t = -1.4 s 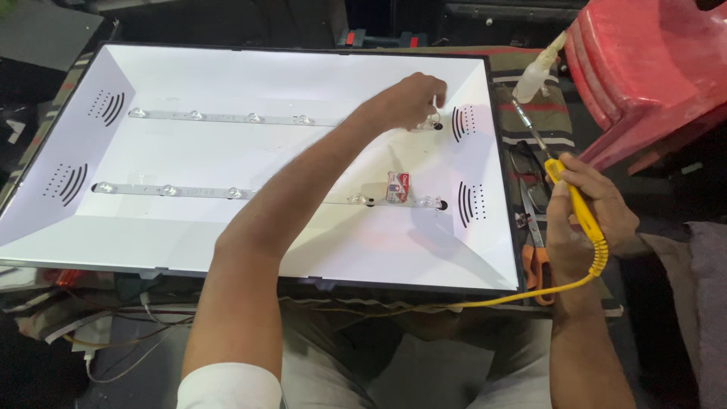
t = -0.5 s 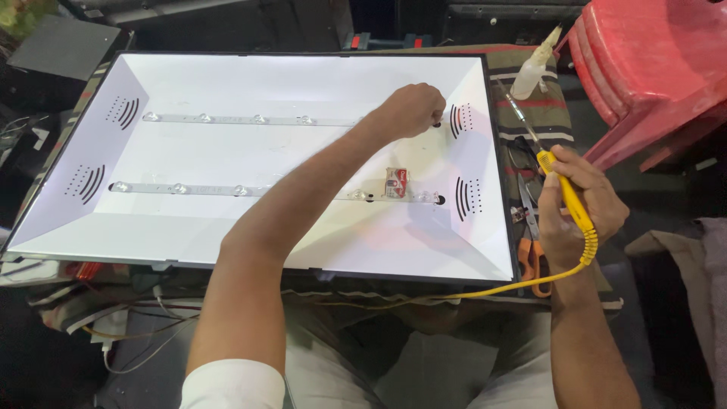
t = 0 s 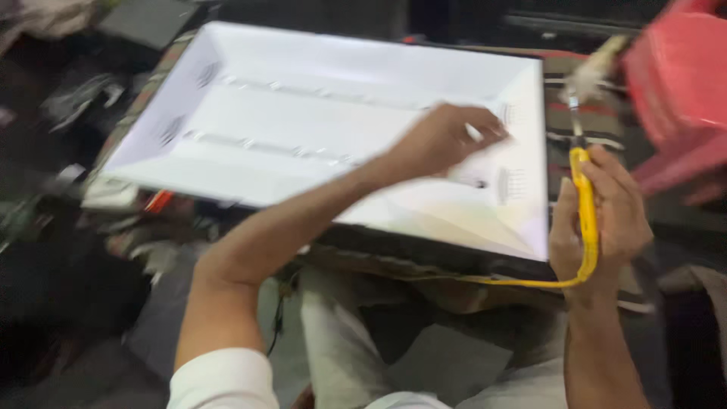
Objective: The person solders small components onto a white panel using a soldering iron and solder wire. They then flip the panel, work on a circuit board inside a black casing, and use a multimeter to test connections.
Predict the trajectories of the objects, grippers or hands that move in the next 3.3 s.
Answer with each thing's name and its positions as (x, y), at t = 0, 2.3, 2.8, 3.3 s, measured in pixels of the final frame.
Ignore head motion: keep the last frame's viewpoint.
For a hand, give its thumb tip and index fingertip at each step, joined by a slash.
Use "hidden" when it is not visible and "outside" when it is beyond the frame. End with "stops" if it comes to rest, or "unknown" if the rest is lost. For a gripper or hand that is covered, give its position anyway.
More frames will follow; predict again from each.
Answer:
yellow soldering iron: (582, 168) (213, 226) (226, 219) (220, 220)
left hand: (497, 142)/(503, 129) (207, 229)/(210, 224) (220, 219)/(223, 215) (210, 220)/(210, 221)

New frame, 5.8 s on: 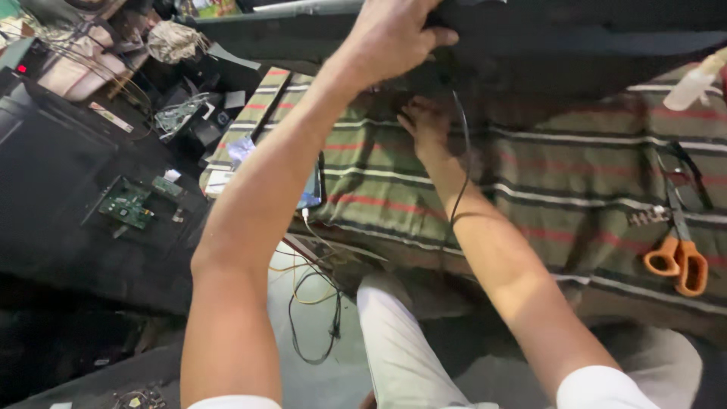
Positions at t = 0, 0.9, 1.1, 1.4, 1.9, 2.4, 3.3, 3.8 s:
TV panel with white interior and black casing: (477, 51) (443, 131) (444, 132) (444, 139) (447, 135) (452, 135) (509, 113) (491, 91)
left hand: (453, 40)/(443, 5) (388, 172)/(387, 155) (383, 182)/(382, 163) (378, 186)/(377, 166) (384, 181)/(379, 166) (390, 176)/(383, 161) (435, 118)/(432, 90) (442, 98)/(437, 51)
right hand: (410, 96)/(413, 87) (402, 137)/(404, 129) (406, 137)/(408, 129) (419, 134)/(420, 127) (420, 136)/(419, 131) (415, 139)/(413, 138) (611, 197)/(632, 172) (461, 96)/(471, 54)

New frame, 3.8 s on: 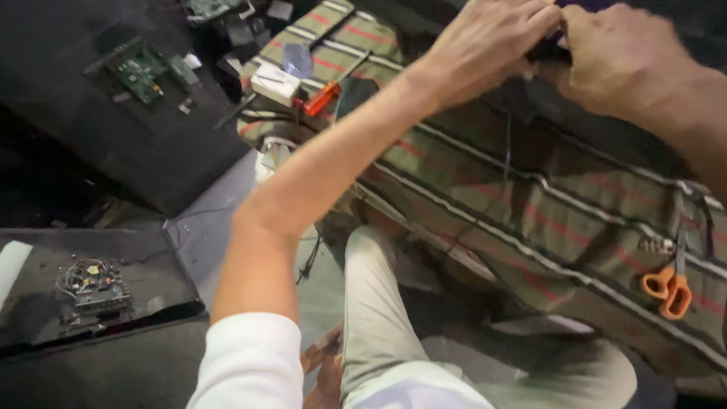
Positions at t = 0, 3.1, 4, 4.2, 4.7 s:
TV panel with white interior and black casing: (579, 80) (533, 124) (527, 152) (524, 147) (525, 130)
left hand: (530, 70)/(554, 20) (609, 19)/(591, 16) (586, 91)/(556, 83) (584, 86)/(560, 83) (582, 100)/(590, 96)
right hand: (548, 75)/(576, 38) (400, 228)/(397, 220) (434, 219)/(418, 226) (439, 216)/(427, 218) (444, 220)/(432, 221)

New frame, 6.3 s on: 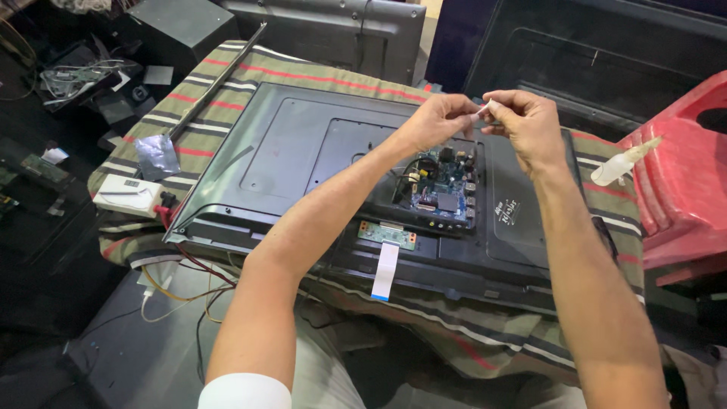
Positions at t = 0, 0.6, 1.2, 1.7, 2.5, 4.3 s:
white wire with connector: (483, 109) (480, 106) (474, 110) (473, 110) (463, 105) hidden
left hand: (473, 116)/(480, 117) (471, 109)/(472, 118) (466, 112)/(468, 122) (472, 114)/(473, 123) (459, 97)/(457, 105) (44, 283)/(54, 281)
right hand: (492, 102)/(485, 98) (484, 108)/(479, 102) (482, 111)/(476, 110) (482, 111)/(477, 111) (478, 108)/(474, 111) (357, 232)/(336, 220)

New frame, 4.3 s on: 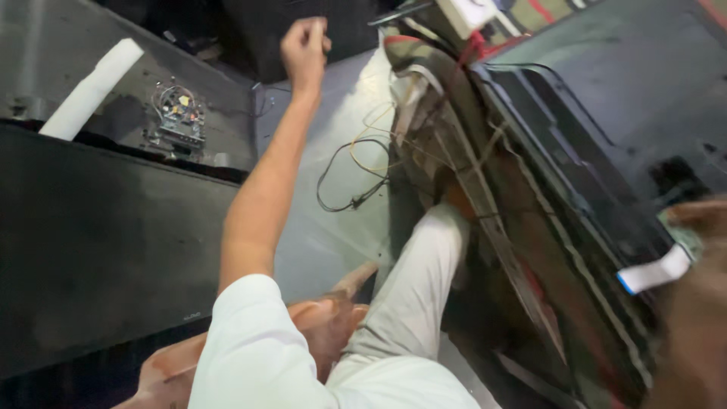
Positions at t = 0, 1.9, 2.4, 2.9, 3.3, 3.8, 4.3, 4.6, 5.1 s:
yellow soldering iron: hidden (421, 109) (389, 72) outside outside outside outside (620, 47) outside
metal coil soldering iron stand: hidden (433, 93) (408, 26) outside outside outside stops
left hand: (323, 29)/(327, 33) (420, 115)/(420, 119) (384, 87)/(390, 85) (276, 21)/(287, 16) outside outside/(528, 8) outside (547, 71)/(532, 81) outside

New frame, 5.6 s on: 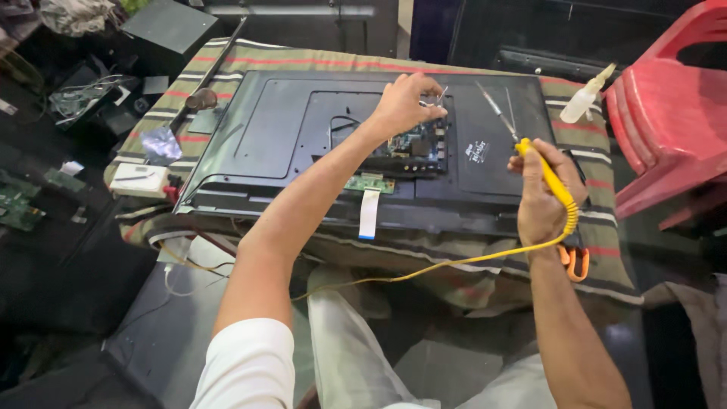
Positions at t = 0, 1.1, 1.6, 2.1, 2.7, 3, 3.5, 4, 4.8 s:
yellow soldering iron: (534, 159) (478, 146) (477, 146) (475, 147) (473, 147) (488, 132) (460, 90) (457, 87) (477, 82)
white wire with connector: (437, 100) (437, 80) (437, 80) (437, 81) (436, 81) (438, 83) (436, 80) stops
left hand: (443, 113)/(439, 95) (439, 83)/(440, 88) (440, 82)/(439, 89) (440, 84)/(441, 88) (437, 88)/(438, 89) (440, 85)/(440, 88) (445, 80)/(442, 86) (441, 80)/(441, 86) (436, 74)/(434, 76)
right hand: (533, 152)/(536, 142) (472, 148)/(480, 132) (471, 148)/(478, 132) (469, 149)/(476, 133) (467, 152)/(474, 134) (479, 135)/(482, 120) (445, 82)/(443, 71) (441, 83)/(441, 77) (467, 82)/(471, 82)

